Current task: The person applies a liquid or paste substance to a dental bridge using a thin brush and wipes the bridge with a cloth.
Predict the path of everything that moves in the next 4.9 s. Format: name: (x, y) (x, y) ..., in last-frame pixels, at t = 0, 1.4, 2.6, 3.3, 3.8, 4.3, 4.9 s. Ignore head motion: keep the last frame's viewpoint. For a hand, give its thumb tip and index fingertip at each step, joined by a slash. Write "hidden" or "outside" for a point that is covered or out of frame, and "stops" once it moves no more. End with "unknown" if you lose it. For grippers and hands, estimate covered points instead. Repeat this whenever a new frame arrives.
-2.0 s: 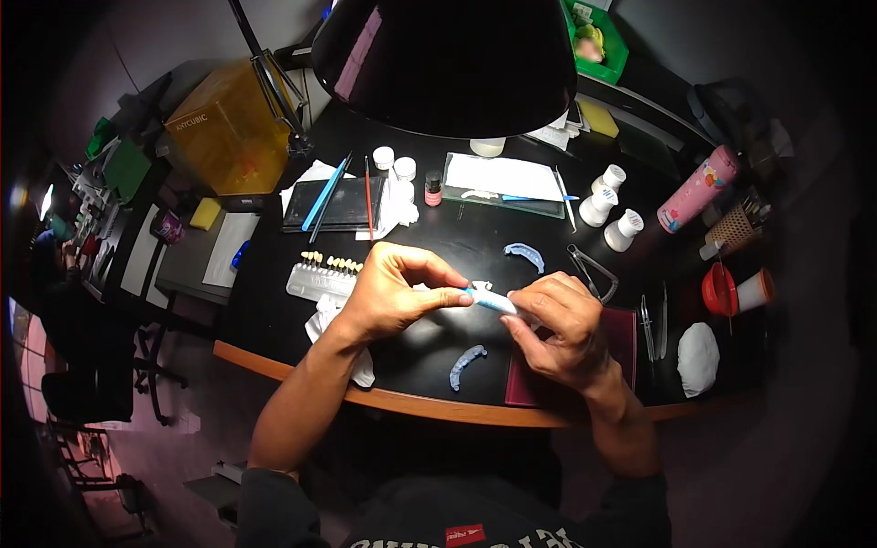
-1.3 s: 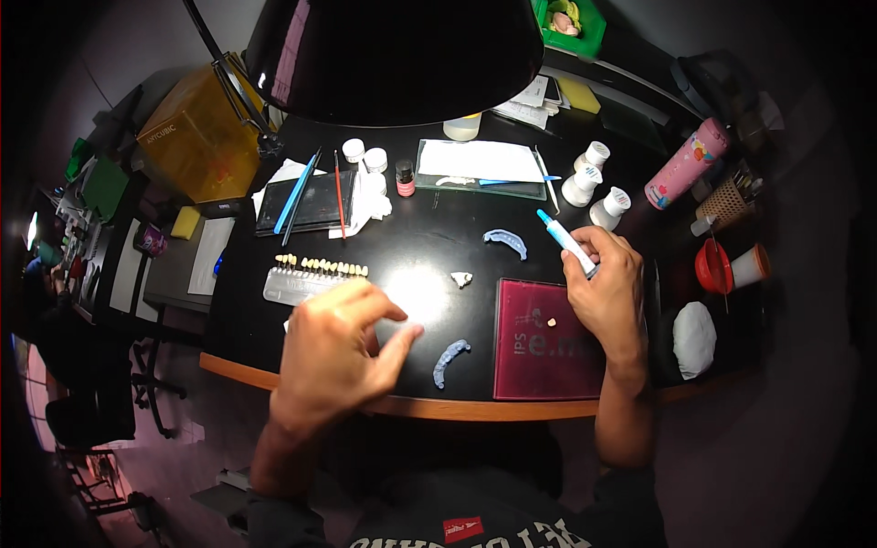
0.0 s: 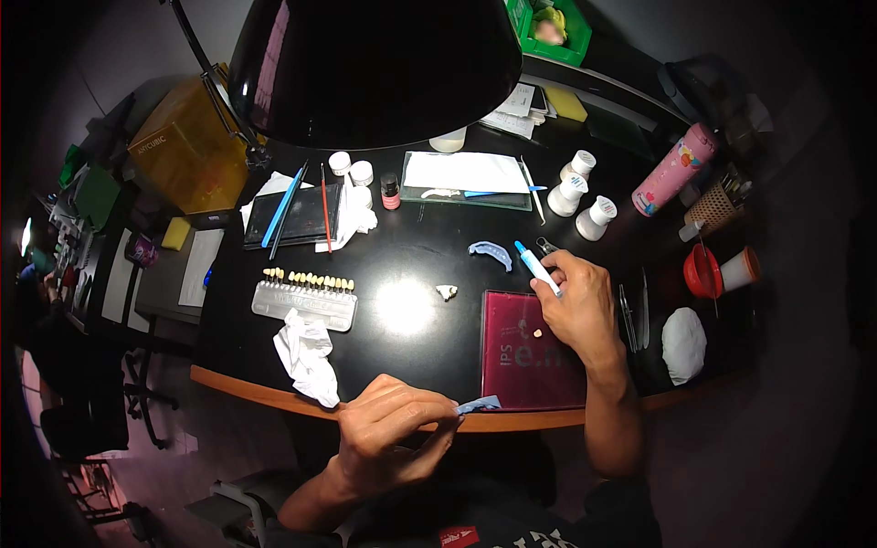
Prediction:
blue dental arch model: (474, 406) (468, 401) (459, 392) (459, 392) (460, 392) (463, 394) (464, 401)
left hand: (450, 420)/(452, 413) (446, 413)/(443, 402) (439, 396)/(439, 394) (440, 397)/(439, 394) (440, 399)/(440, 397) (443, 401)/(442, 397) (449, 405)/(443, 389)

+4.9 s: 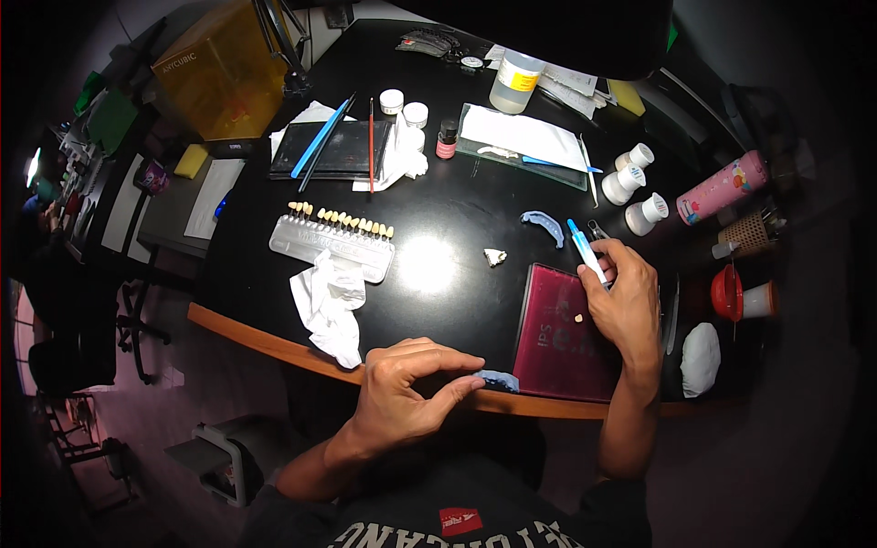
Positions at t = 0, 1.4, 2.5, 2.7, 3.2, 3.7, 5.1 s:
blue dental arch model: (495, 378) (500, 378) (496, 371) (494, 371) (497, 366) (483, 362) (480, 388)
left hand: (478, 380)/(476, 363) (479, 380)/(476, 371) (474, 374)/(471, 365) (474, 374)/(471, 364) (475, 370)/(472, 359) (463, 365)/(466, 351) (461, 388)/(463, 377)
right hand: (587, 268)/(595, 251) (587, 268)/(595, 250) (585, 267)/(594, 246) (586, 266)/(594, 245) (586, 268)/(594, 250) (586, 268)/(593, 250) (605, 266)/(613, 241)

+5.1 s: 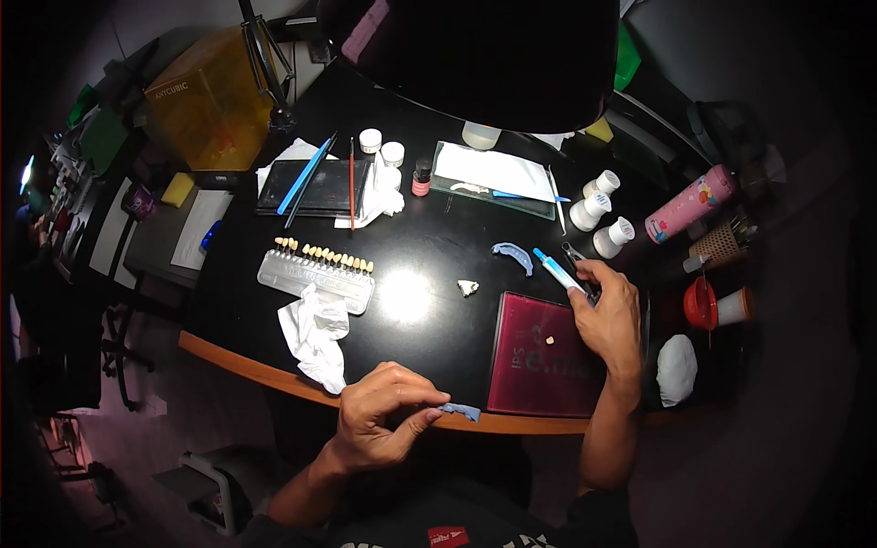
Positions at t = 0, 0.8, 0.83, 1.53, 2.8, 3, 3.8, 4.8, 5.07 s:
blue dental arch model: (459, 408) (506, 278) (511, 282) (515, 313) (517, 313) (518, 314) (519, 319) (511, 357) (506, 322)
left hand: (441, 410)/(442, 398) (488, 275)/(494, 259) (489, 281)/(496, 265) (494, 305)/(490, 311) (496, 314)/(497, 311) (495, 316)/(495, 311) (496, 322)/(498, 316) (484, 353)/(489, 344) (481, 322)/(479, 312)
right hand: (575, 289)/(582, 266) (546, 298)/(547, 280) (545, 304)/(547, 286) (532, 319)/(537, 309) (537, 319)/(543, 312) unknown

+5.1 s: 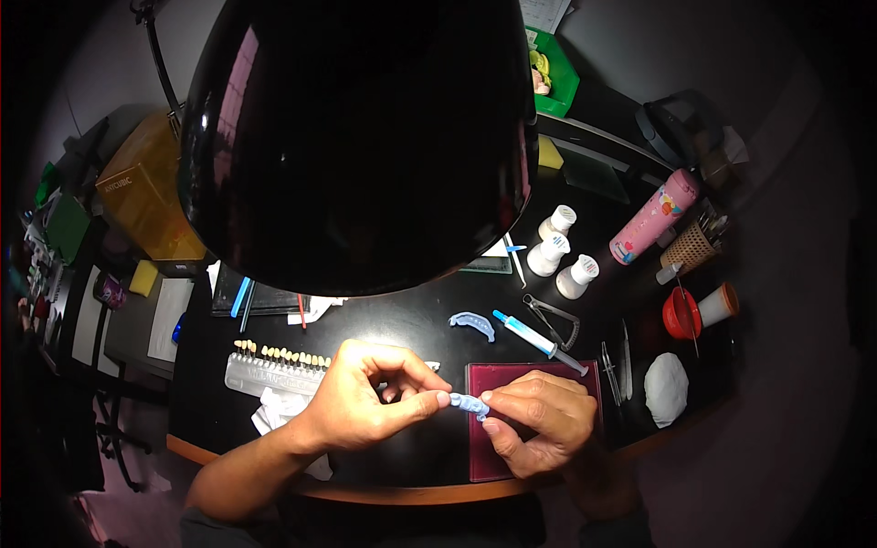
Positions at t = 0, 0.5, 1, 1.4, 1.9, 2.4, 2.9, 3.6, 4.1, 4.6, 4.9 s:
right hand: (484, 420)/(490, 398) (476, 418)/(483, 394) (476, 420)/(482, 392) (478, 421)/(486, 400) (486, 411)/(490, 390) (490, 404)/(485, 388) (489, 403)/(482, 387) unknown

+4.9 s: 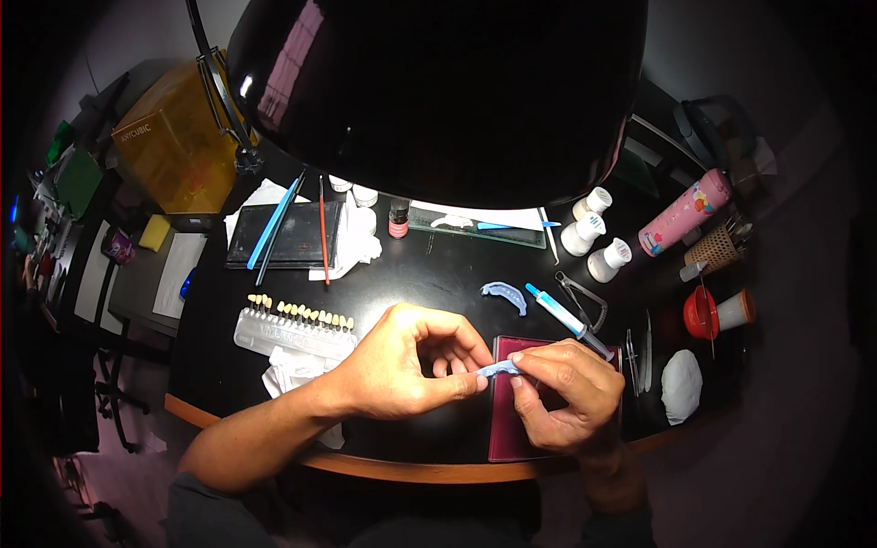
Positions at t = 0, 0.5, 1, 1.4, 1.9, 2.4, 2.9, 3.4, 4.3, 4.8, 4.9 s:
blue dental arch model: (497, 367) (497, 368) (496, 367) (498, 366) (497, 366) (495, 368) (498, 378) (499, 376) (502, 383) stops
right hand: (517, 373)/(519, 358) (517, 376)/(519, 358) (517, 373)/(518, 358) (517, 374)/(519, 359) (518, 374)/(520, 359) (520, 377)/(519, 361) (521, 383)/(520, 364) (519, 381)/(521, 366) (518, 391)/(523, 374) stops

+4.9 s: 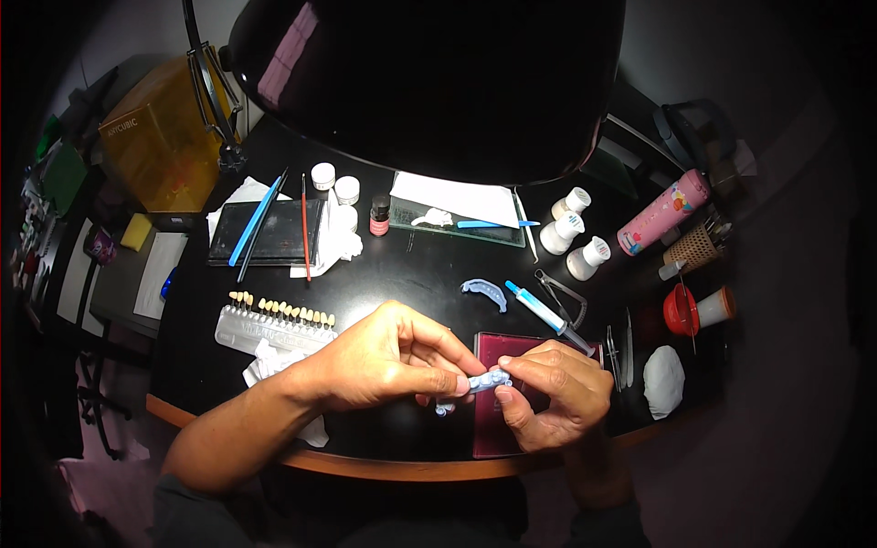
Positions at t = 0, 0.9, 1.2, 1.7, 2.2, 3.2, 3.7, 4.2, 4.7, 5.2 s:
blue dental arch model: (482, 382) (482, 372) (482, 372) (481, 370) (483, 370) (486, 398) (480, 428) (482, 374) (485, 365) (486, 367)
left hand: (465, 389)/(479, 372) (467, 390)/(479, 363) (466, 398)/(480, 365) (468, 392)/(482, 362) (470, 377)/(485, 364) (464, 413)/(485, 389) (460, 449)/(483, 425) (469, 393)/(481, 370) (470, 394)/(483, 359) (469, 402)/(484, 358)
right hand: (496, 384)/(503, 362) (498, 380)/(501, 359) (500, 376)/(500, 359) (498, 375)/(500, 354) (489, 380)/(502, 347) (485, 412)/(502, 382) (484, 455)/(497, 428) (491, 376)/(497, 352) (497, 366)/(504, 343) (498, 365)/(504, 344)

